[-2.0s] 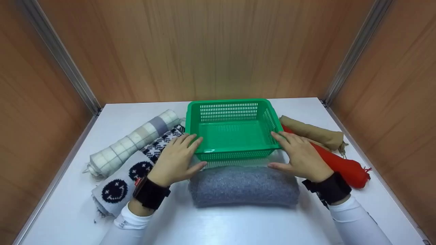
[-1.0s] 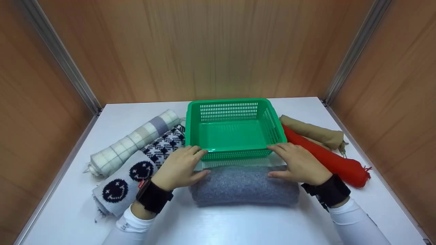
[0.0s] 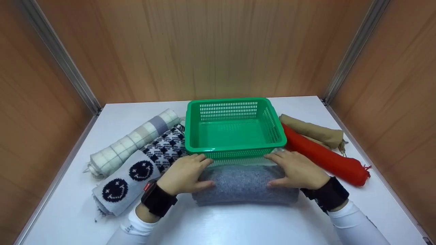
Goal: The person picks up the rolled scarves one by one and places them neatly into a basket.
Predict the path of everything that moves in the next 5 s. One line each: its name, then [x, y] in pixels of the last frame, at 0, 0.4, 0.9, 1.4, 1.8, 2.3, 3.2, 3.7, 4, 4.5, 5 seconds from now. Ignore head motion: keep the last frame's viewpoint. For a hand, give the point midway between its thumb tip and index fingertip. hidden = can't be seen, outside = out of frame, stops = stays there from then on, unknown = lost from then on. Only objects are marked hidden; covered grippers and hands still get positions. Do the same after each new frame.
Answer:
gray rolled scarf: [245, 184] [245, 184] [245, 184] [243, 184] [244, 183] [244, 183] [243, 182] [243, 181] [243, 180] [244, 176] [243, 174]
left hand: [211, 174] [214, 180] [217, 182] [218, 183] [217, 183] [215, 187] [214, 185] [212, 183] [213, 182] [213, 180] [212, 177]
right hand: [262, 170] [260, 177] [261, 182] [261, 183] [262, 186] [262, 186] [263, 182] [262, 180] [262, 178] [263, 175] [263, 173]

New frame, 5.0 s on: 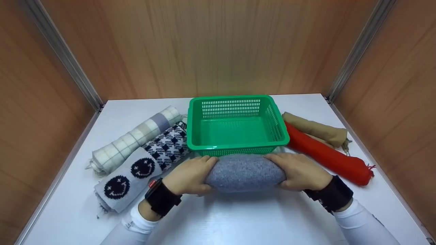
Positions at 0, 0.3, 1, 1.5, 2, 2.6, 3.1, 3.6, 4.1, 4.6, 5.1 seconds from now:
gray rolled scarf: [245, 172] [245, 171] [244, 166] [244, 164] [244, 162] [244, 159] [244, 157] [245, 154] [244, 151] [243, 147] [242, 145]
left hand: [214, 175] [212, 175] [212, 171] [212, 169] [212, 167] [211, 163] [211, 161] [212, 158] [211, 156] [209, 153] [209, 149]
right hand: [266, 171] [264, 170] [263, 167] [265, 165] [265, 161] [266, 159] [266, 156] [268, 153] [267, 150] [266, 147] [265, 144]

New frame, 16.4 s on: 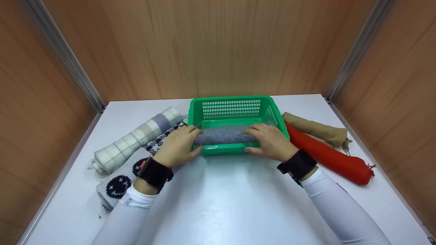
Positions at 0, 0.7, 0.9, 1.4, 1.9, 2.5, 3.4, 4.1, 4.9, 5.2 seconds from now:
left hand: [200, 141] [193, 146] [190, 147] [183, 148] [174, 152] [160, 157] [145, 166] [134, 174] [133, 175] [129, 177]
right hand: [241, 141] [238, 146] [236, 147] [233, 150] [229, 153] [224, 157] [218, 160] [214, 161] [212, 154] [210, 156]

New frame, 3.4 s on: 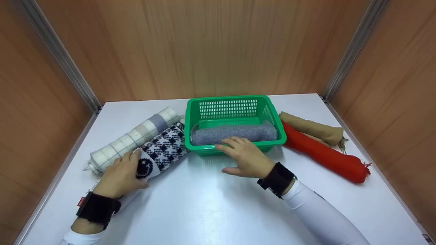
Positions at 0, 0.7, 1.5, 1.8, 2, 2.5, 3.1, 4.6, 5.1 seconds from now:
houndstooth smiley-face rolled scarf: [142, 165] [143, 165] [145, 164] [143, 166] [144, 165] [141, 170] [142, 174] [146, 174] [147, 174]
left hand: [142, 167] [131, 175] [130, 176] [125, 178] stops
right hand: [215, 160] [211, 161] [209, 154] [207, 156] [205, 153] [200, 156] [190, 162] [173, 171] [174, 171]

